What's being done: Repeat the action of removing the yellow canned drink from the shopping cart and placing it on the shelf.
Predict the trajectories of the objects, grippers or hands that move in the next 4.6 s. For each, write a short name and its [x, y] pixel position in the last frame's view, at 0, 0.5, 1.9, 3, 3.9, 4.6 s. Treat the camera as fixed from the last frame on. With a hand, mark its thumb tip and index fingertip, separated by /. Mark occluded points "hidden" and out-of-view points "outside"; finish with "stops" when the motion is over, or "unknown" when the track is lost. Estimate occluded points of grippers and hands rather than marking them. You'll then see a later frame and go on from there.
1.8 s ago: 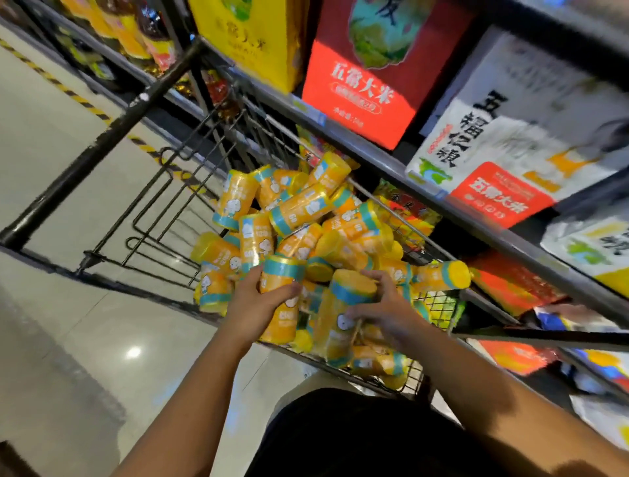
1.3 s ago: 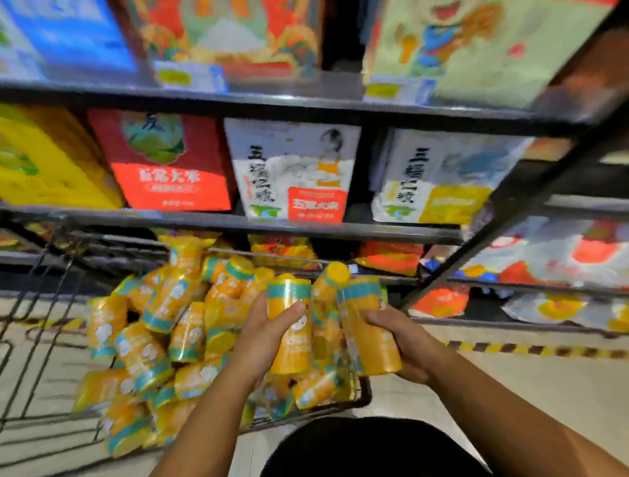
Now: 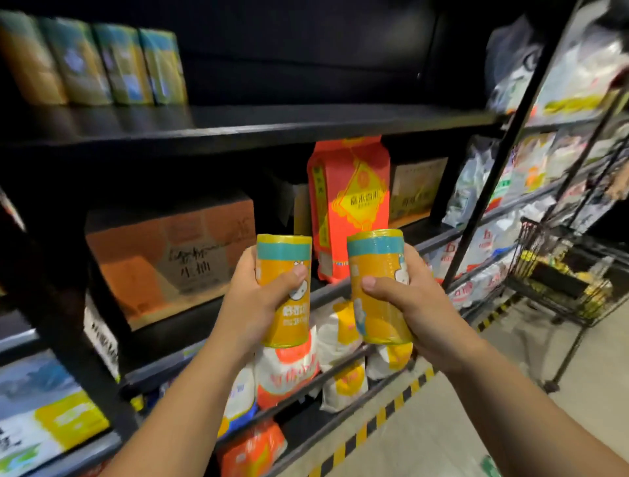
yellow can with teal band: [284, 290] [270, 110] [254, 75] [204, 74] stops
yellow can with teal band: [380, 286] [359, 137] [308, 84] [302, 77] [299, 77] [258, 76]
left hand: [303, 272]/[287, 254] [293, 73]/[270, 64] [287, 96]/[270, 78] [238, 103]/[216, 88] [250, 102]/[214, 101] [251, 110]/[231, 108]
right hand: [363, 282]/[371, 246] [342, 120]/[352, 104] [319, 94]/[324, 76] [314, 109]/[302, 76] [315, 109]/[301, 91] [264, 108]/[256, 105]

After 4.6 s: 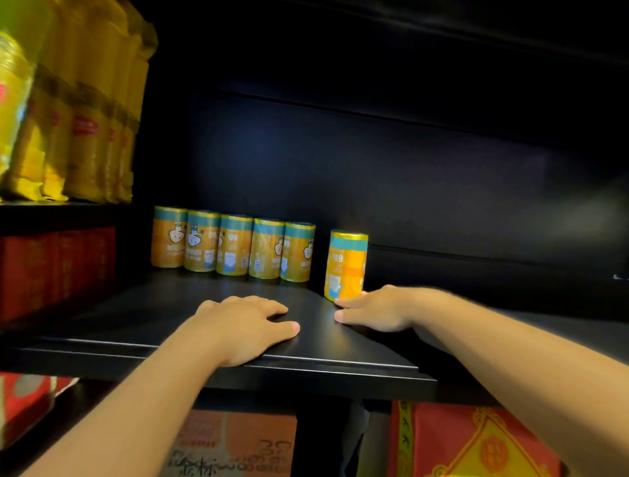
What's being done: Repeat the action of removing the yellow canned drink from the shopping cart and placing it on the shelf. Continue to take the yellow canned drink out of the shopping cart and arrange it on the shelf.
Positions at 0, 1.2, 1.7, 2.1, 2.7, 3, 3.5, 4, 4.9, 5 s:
yellow can with teal band: [346, 267] [330, 255] [337, 262] [337, 262] hidden hidden hidden hidden hidden hidden
left hand: [300, 320]/[291, 304] [291, 311]/[280, 316] [355, 344]/[315, 343] outside/[348, 475] outside unknown
right hand: [332, 310]/[335, 297] [322, 298]/[323, 274] [399, 384]/[383, 348] outside outside outside unknown

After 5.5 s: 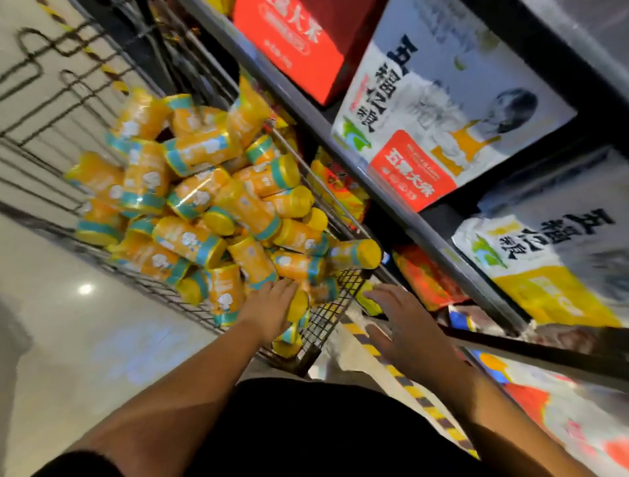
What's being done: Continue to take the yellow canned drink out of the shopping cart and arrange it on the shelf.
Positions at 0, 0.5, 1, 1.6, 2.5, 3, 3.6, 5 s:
yellow can with teal band: [290, 303] [282, 300] [246, 284] [256, 269] [421, 419] outside outside hidden
yellow can with teal band: [354, 255] [352, 252] [347, 259] [367, 300] outside outside outside hidden
left hand: [290, 320]/[294, 279] [285, 323]/[288, 278] [240, 267]/[225, 258] [249, 236]/[283, 252] [468, 442]/[430, 378] outside unknown
right hand: [368, 326]/[363, 295] [357, 283]/[365, 253] [339, 271]/[353, 245] [379, 283]/[335, 275] outside/[474, 451] outside unknown

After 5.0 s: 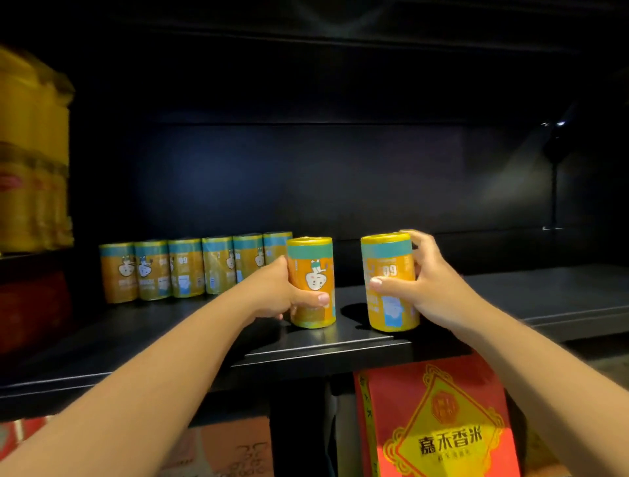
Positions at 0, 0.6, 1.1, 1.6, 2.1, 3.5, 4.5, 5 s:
yellow can with teal band: [312, 282] [323, 272] [315, 261] [308, 259] stops
yellow can with teal band: [389, 281] [385, 272] [386, 270] [385, 269] [383, 269] [336, 254] [338, 259] [338, 259]
left hand: [328, 296]/[308, 270] [358, 316]/[341, 294] [345, 293]/[324, 277] [336, 283]/[310, 281] [333, 319]/[325, 304] [317, 315]/[312, 310] [320, 309]/[299, 303] outside
right hand: [372, 283]/[395, 237] [395, 308]/[372, 285] [397, 309]/[377, 283] [397, 312]/[377, 285] [395, 315]/[374, 288] [316, 293]/[325, 271] [408, 337]/[398, 303] outside

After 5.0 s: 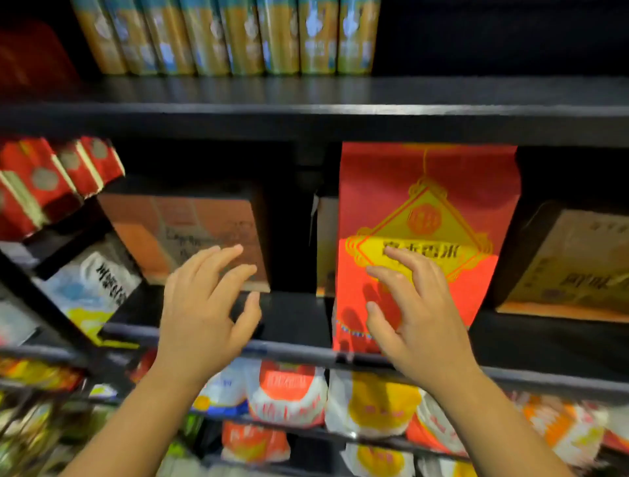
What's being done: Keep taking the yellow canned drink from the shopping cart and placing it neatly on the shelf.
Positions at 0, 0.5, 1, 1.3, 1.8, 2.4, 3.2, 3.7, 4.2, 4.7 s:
left hand: [249, 289]/[245, 272] outside/[180, 474] outside outside outside outside outside outside outside outside
right hand: [373, 304]/[370, 272] [305, 452]/[303, 426] outside outside outside outside outside outside outside outside

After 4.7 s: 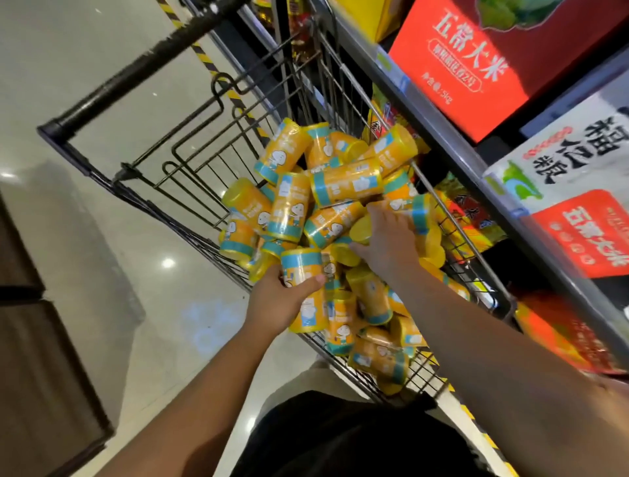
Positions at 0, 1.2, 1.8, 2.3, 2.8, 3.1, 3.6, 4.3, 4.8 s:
yellow can with teal band: [304, 289] [452, 341] outside outside hidden hidden hidden hidden hidden
yellow can with teal band: [371, 230] [542, 403] outside outside hidden hidden hidden hidden hidden
left hand: [323, 276]/[303, 268] [499, 354]/[463, 306] outside outside unknown
right hand: [349, 242]/[372, 204] [567, 433]/[551, 378] outside unknown

